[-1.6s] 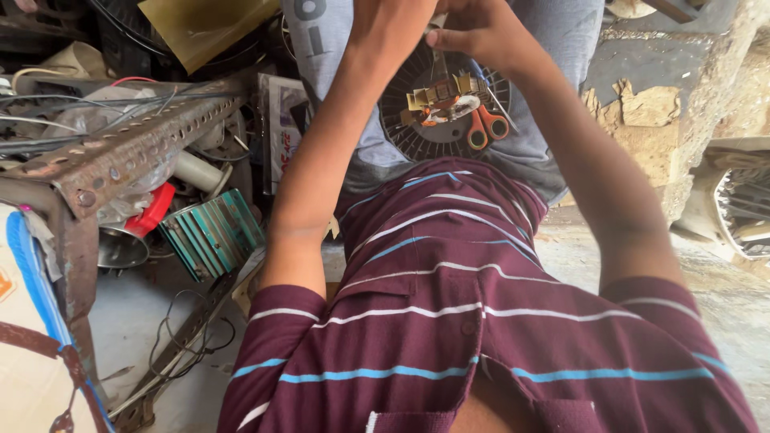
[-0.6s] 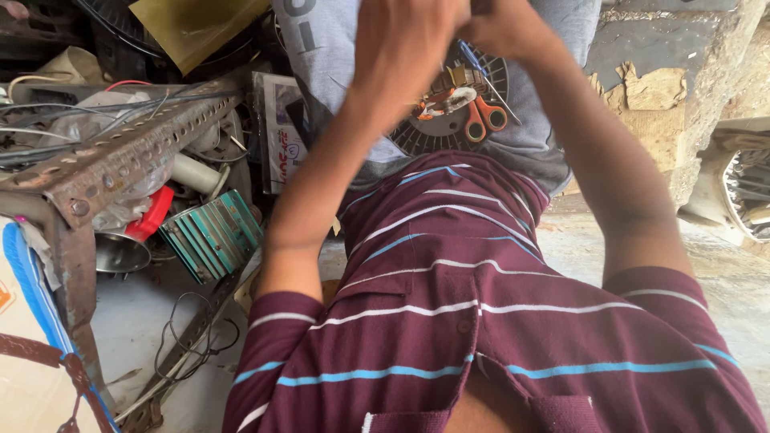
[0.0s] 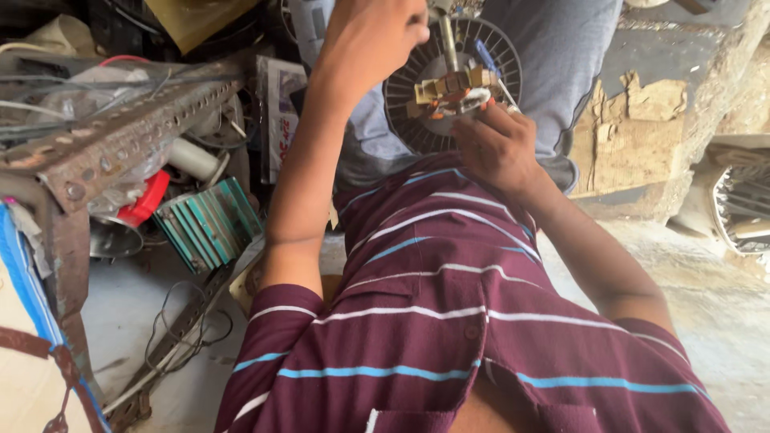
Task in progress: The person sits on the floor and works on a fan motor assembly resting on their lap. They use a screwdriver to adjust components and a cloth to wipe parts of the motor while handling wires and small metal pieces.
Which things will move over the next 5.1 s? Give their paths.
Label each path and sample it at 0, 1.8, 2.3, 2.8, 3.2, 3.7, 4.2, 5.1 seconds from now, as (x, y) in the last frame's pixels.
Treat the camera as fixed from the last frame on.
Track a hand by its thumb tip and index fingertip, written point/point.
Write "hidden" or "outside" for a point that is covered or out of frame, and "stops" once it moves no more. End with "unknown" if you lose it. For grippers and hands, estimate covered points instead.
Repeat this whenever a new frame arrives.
fan motor stator with copper windings: (455, 93) (450, 94) (450, 94) (450, 94) (461, 86) (472, 94) (461, 87) (462, 92)
right hand: (465, 127)/(462, 117) (472, 48)/(482, 36) (450, 41)/(441, 32) (459, 44)/(455, 25) (490, 30)/(487, 24) (471, 54)/(469, 49) (498, 49)/(500, 51) (460, 129)/(455, 111)

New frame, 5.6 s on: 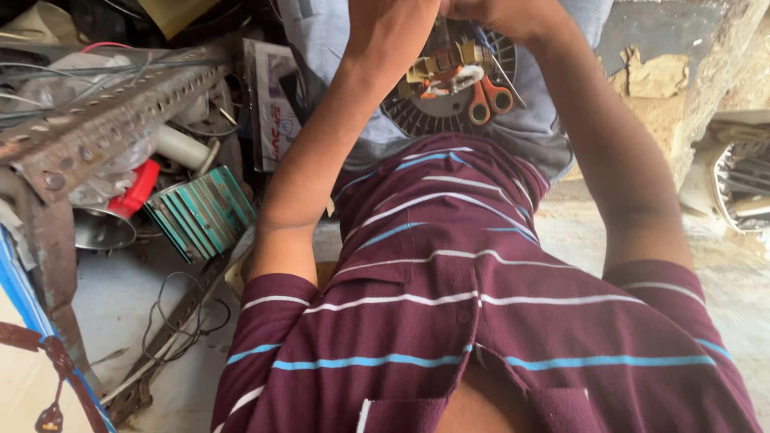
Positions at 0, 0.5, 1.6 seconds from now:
right hand: outside (451, 19)/(454, 15) (452, 7)/outside

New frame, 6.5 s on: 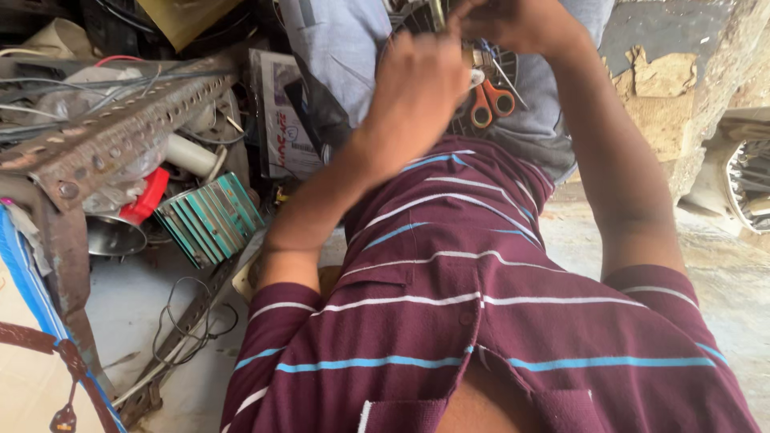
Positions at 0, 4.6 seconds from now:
left hand: (456, 65)/(446, 70) outside
right hand: (461, 30)/(463, 26) (468, 22)/(464, 7)

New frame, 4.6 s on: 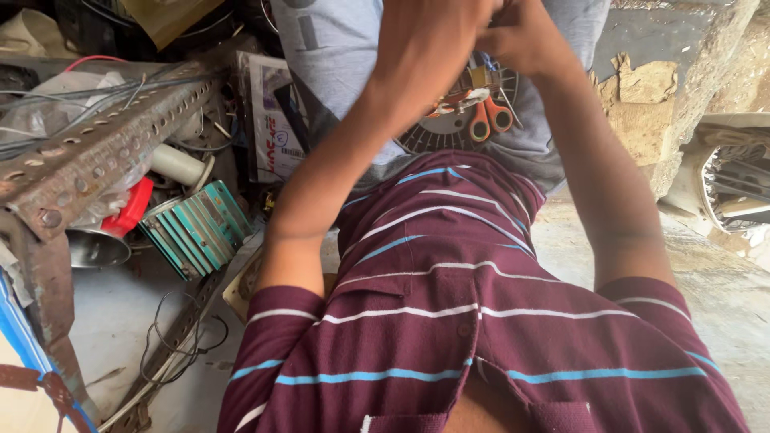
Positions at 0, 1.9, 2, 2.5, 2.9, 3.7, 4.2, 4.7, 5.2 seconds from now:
fan motor stator with copper windings: (464, 91) (464, 91) (464, 91) (452, 85) (447, 87) (447, 87) (447, 87) (447, 87) (458, 85)
right hand: (458, 36)/(454, 21) (452, 21)/(456, 14) (463, 39)/(462, 36) (455, 120)/(455, 101) (481, 17)/(489, 22) (487, 41)/(505, 38) (444, 32)/(439, 25) (444, 35)/(444, 27) (460, 124)/(457, 105)

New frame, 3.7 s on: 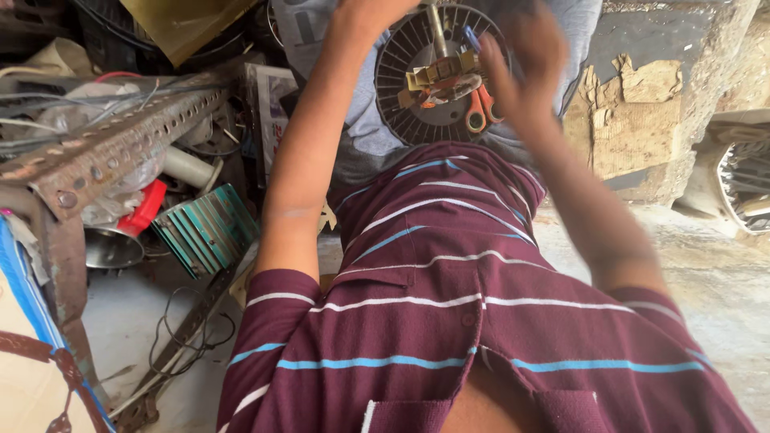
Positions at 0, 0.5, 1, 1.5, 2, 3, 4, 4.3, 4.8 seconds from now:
right hand: (479, 34)/(497, 30) (438, 28)/(433, 23) (437, 32)/(438, 24) (457, 116)/(453, 96) (449, 14)/outside (450, 18)/(452, 5) (450, 17)/(447, 3) (478, 19)/(487, 15) (467, 110)/(475, 95)

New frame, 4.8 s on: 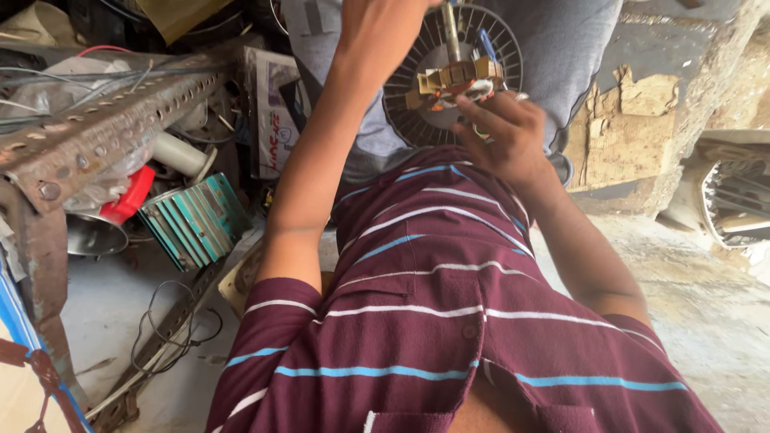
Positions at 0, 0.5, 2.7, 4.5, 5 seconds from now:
fan motor stator with copper windings: (456, 85) (455, 82) (475, 91) stops
right hand: (469, 117)/(479, 104) (475, 84)/(498, 43) (474, 25)/(468, 23) unknown

